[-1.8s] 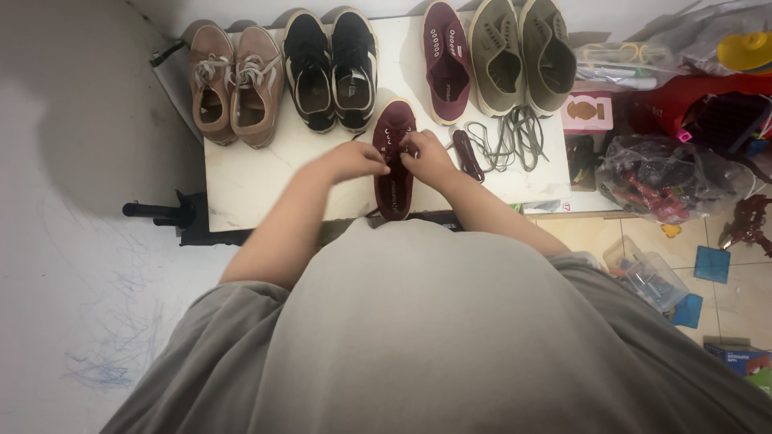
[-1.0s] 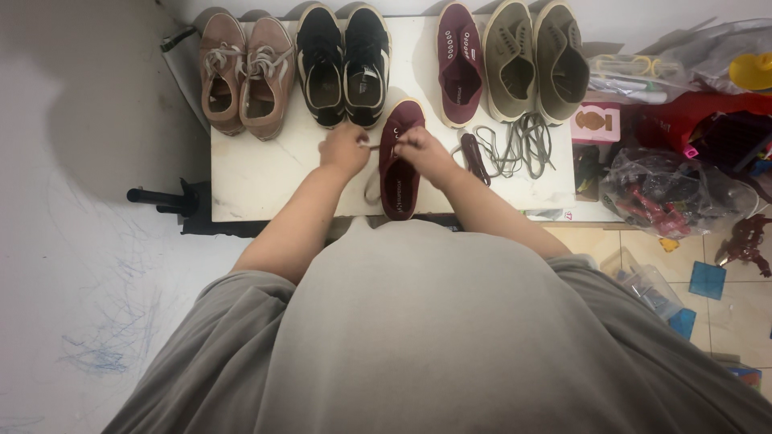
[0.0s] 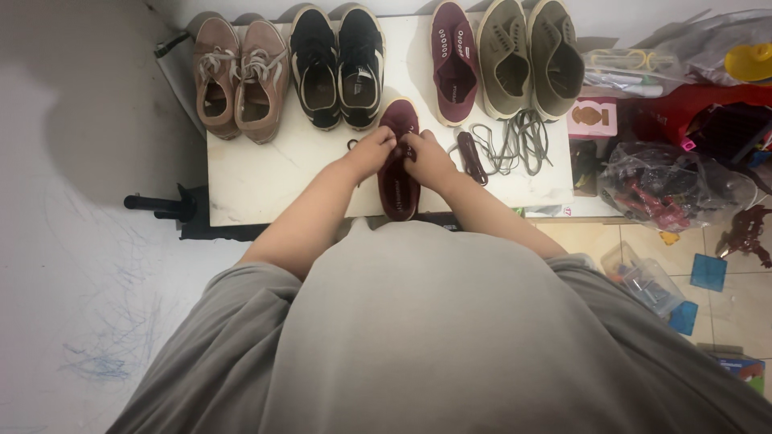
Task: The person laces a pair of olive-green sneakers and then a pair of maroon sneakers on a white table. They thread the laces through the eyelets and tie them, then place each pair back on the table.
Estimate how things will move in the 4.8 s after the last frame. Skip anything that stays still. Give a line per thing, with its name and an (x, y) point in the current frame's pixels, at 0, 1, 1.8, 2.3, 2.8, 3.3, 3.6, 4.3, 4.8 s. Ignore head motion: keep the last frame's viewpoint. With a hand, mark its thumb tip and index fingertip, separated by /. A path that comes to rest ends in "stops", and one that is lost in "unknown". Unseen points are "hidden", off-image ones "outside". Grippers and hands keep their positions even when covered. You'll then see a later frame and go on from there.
maroon shoelace: (399, 141) (420, 141) (407, 142) (402, 141) (388, 134) (377, 130) (381, 137) (406, 142) (408, 144)
left hand: (394, 143)/(394, 145) (408, 137)/(415, 92) (392, 161)/(404, 141) (395, 150)/(398, 146) (386, 121)/(376, 130) (337, 98)/(365, 96) (365, 130)/(374, 113) (401, 157)/(403, 152) (400, 154)/(402, 154)
right hand: (410, 161)/(403, 143) (434, 120)/(431, 123) (415, 161)/(413, 139) (418, 163)/(415, 143) (419, 163)/(421, 144) (418, 164)/(425, 147) (418, 164)/(425, 147) (417, 161)/(415, 149) (417, 160)/(429, 137)

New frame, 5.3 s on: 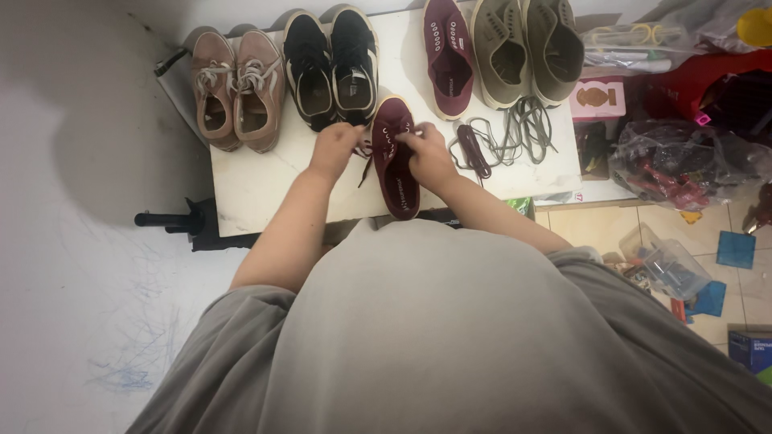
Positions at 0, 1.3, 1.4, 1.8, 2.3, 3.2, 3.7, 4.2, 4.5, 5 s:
maroon shoelace: (368, 148) (414, 128) (415, 129) (417, 134) (385, 135) (397, 145) (394, 136) (386, 140) (377, 144) (367, 152)
left hand: (366, 133)/(364, 144) (376, 159)/(374, 160) (377, 159)/(374, 160) (380, 159)/(376, 158) (383, 158)/(379, 144) (388, 160)/(393, 135) (389, 151)/(380, 143) (382, 129)/(390, 134) (384, 141)/(386, 161) (362, 137)/(374, 148)
right hand: (417, 156)/(401, 139) (443, 91)/(446, 100) (429, 108)/(444, 111) (432, 131)/(433, 123) (389, 156)/(391, 144) (402, 161)/(414, 143) (416, 152)/(422, 146) stops

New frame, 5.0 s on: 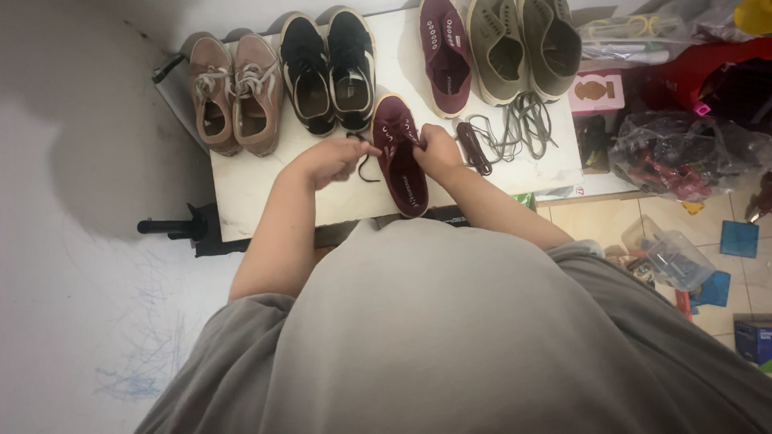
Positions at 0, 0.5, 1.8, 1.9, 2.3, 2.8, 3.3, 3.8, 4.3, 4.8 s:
maroon shoelace: (370, 154) (364, 156) (390, 133) (400, 129) (419, 129) (421, 132) (386, 139) (395, 139) (406, 140) (405, 136)
left hand: (364, 140)/(376, 151) (341, 177)/(351, 187) (376, 157)/(373, 157) (375, 157)/(374, 154) (379, 161)/(377, 160) (382, 166)/(375, 165) (379, 166)/(372, 130) (395, 153)/(391, 135) (396, 152)/(397, 147) (399, 148)/(400, 151)
right hand: (418, 149)/(425, 146) (423, 142)/(423, 134) (403, 146)/(406, 138) (410, 135)/(418, 127) (496, 90)/(458, 116) (462, 130)/(460, 108) (398, 164)/(395, 160) (402, 154)/(413, 140) (419, 149)/(423, 146) (420, 150)/(422, 147)

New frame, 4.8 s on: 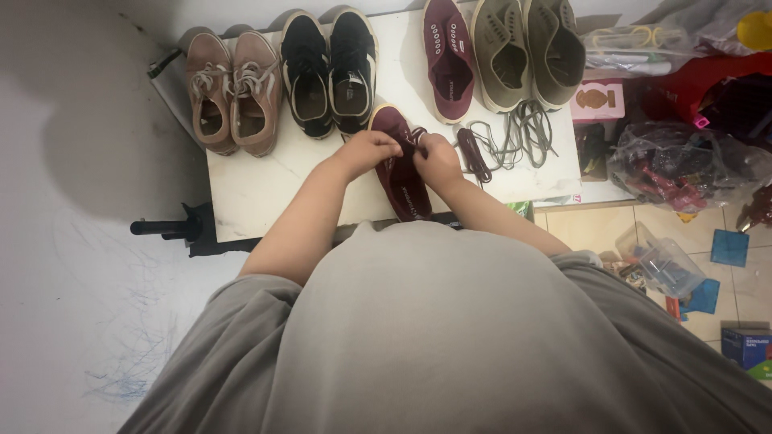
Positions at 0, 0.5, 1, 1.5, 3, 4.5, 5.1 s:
maroon shoelace: (403, 139) (383, 148) (370, 150) (355, 167) (346, 179) (404, 125) (415, 125)
left hand: (397, 150)/(398, 154) (379, 131)/(386, 141) (362, 132)/(355, 147) (303, 203)/(299, 205) (337, 183)/(329, 186) (378, 157)/(375, 156) (382, 154)/(379, 156)
right hand: (418, 152)/(420, 149) (419, 152)/(423, 150) (417, 149)/(421, 148) (413, 146)/(414, 144) (398, 130)/(409, 129) (451, 89)/(448, 92) (462, 92)/(459, 96)

